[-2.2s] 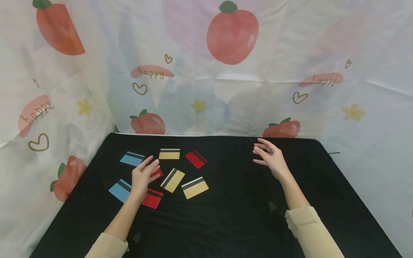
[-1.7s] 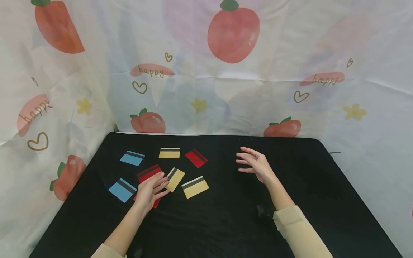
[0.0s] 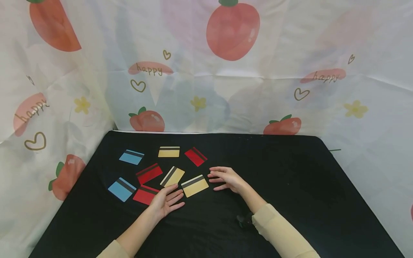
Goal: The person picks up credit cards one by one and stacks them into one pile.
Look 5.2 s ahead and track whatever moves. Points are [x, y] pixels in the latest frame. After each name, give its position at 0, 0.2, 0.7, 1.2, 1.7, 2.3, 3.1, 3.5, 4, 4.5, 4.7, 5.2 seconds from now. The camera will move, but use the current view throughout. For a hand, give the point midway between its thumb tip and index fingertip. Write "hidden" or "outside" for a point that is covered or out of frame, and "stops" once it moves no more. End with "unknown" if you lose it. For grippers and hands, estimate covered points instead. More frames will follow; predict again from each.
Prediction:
gold card with black stripe: [195, 186] [195, 186] [196, 184] [196, 184] [196, 183] [197, 181] [207, 174] [213, 173] [220, 174] stops
left hand: [185, 184] [186, 183] [187, 182] [191, 183] [193, 182] [193, 179] [202, 171] [209, 170] [216, 170] [218, 170] stops
right hand: [217, 170] [217, 171] [217, 171] [217, 170] [217, 171] [216, 173] [223, 170] [232, 170] [238, 172] [240, 173] stops

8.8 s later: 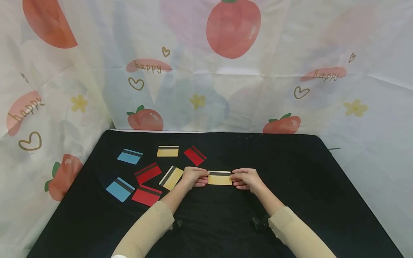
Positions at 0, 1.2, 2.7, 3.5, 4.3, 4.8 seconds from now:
left hand: [216, 171] [191, 147] [193, 151] [196, 153] [199, 156] [201, 154]
right hand: [239, 173] [230, 158] [214, 149] [213, 149] stops

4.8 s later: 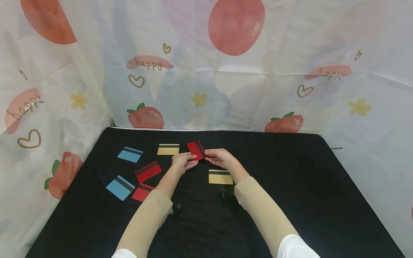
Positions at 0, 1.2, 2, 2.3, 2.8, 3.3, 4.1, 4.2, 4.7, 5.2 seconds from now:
red card with black stripe: [196, 150] [203, 155] [208, 172] [209, 174] [210, 169] [215, 167] [218, 171] [219, 172] [220, 174] [221, 176]
left hand: [201, 153] [207, 156] [206, 166] [207, 169] [208, 165] [212, 165] [216, 168] [216, 168] stops
right hand: [212, 151] [219, 156] [224, 168] [224, 170] [226, 163] [234, 163] [238, 169] [238, 170] stops

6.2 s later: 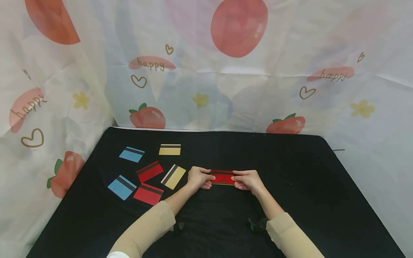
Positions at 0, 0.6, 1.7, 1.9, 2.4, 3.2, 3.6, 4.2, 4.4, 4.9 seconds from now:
left hand: [221, 174] [221, 174] [221, 173] [220, 173] [215, 166] [187, 164] [169, 165] [147, 174] [142, 177] [138, 183]
right hand: [239, 174] [239, 175] [239, 175] [240, 174] [244, 170] [230, 172] [220, 176] [202, 185] [196, 188] [184, 194]

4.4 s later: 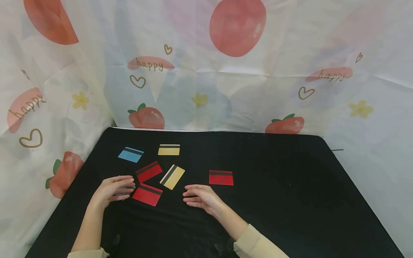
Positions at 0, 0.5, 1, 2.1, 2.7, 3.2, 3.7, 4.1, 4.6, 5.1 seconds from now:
red card with black stripe: [148, 194] [148, 194] [148, 194] [146, 195] [146, 194] [149, 190] [156, 187] [163, 183] [173, 179] [185, 176]
left hand: [140, 178] [137, 183] [140, 185] [144, 190] [145, 189] [147, 186] [151, 183] [157, 180] [168, 175] [181, 173]
right hand: [195, 188] [183, 194] [174, 195] [172, 194] [172, 193] [173, 188] [176, 185] [182, 182] [192, 179] [205, 176]

